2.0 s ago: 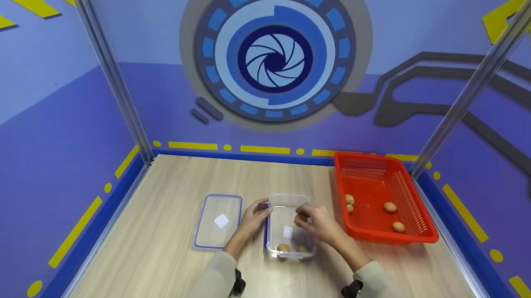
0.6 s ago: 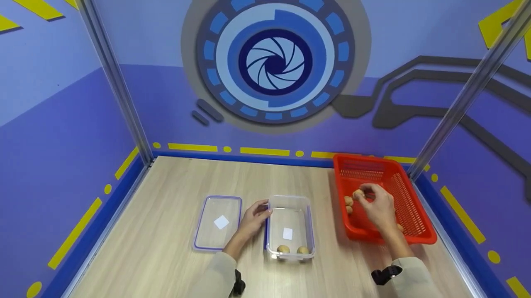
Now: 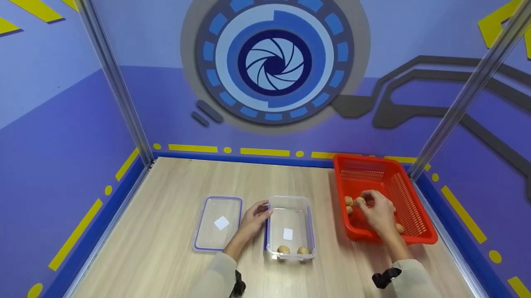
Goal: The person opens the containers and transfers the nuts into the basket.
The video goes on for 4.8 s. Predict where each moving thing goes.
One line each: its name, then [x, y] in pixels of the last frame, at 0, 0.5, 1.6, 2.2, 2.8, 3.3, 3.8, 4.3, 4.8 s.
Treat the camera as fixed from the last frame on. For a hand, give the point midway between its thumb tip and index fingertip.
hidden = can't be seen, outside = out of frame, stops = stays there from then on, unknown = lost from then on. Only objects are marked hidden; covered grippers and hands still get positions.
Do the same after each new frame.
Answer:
light brown walnut: [359, 201] [359, 202] hidden [382, 231] stops
right hand: [361, 201] [362, 201] [355, 200] [316, 209] [292, 227] [284, 241] [282, 246] stops

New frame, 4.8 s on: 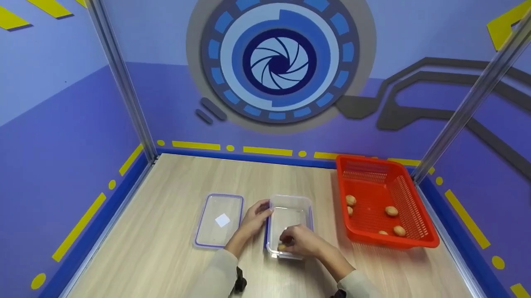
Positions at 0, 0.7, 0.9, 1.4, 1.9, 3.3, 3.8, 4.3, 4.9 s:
light brown walnut: [282, 247] [282, 245] [282, 244] [284, 241] [287, 232] [345, 195] [360, 197] [363, 200] [362, 202]
right hand: [283, 247] [284, 247] [283, 245] [284, 242] [287, 235] [347, 198] [362, 198] [365, 201] [364, 204]

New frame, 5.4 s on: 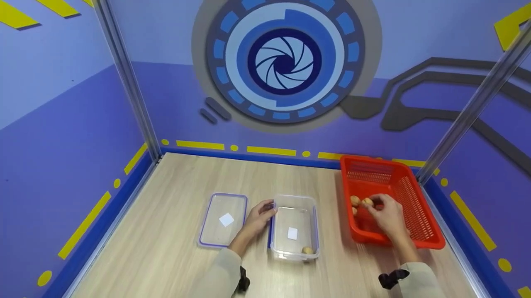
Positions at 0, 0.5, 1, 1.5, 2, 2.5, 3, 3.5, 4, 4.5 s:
light brown walnut: [368, 203] [367, 203] [372, 210] [377, 218] [383, 227] stops
light brown walnut: [307, 251] [307, 251] [307, 251] [307, 251] [307, 251] hidden hidden hidden hidden [298, 242]
right hand: [368, 205] [369, 204] [370, 202] [351, 199] [317, 221] [303, 241] [302, 247] [304, 248] [305, 248] [301, 243]

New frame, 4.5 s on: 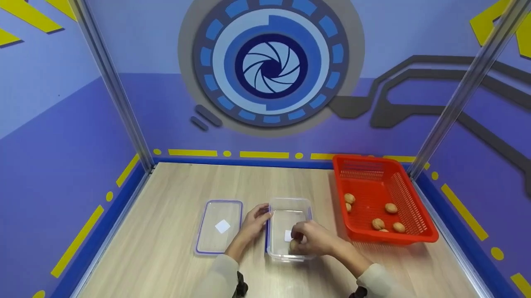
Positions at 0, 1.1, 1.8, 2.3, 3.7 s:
light brown walnut: [295, 244] [344, 195] [362, 196] [363, 198] [355, 213]
right hand: [297, 245] [347, 198] [367, 198] stops

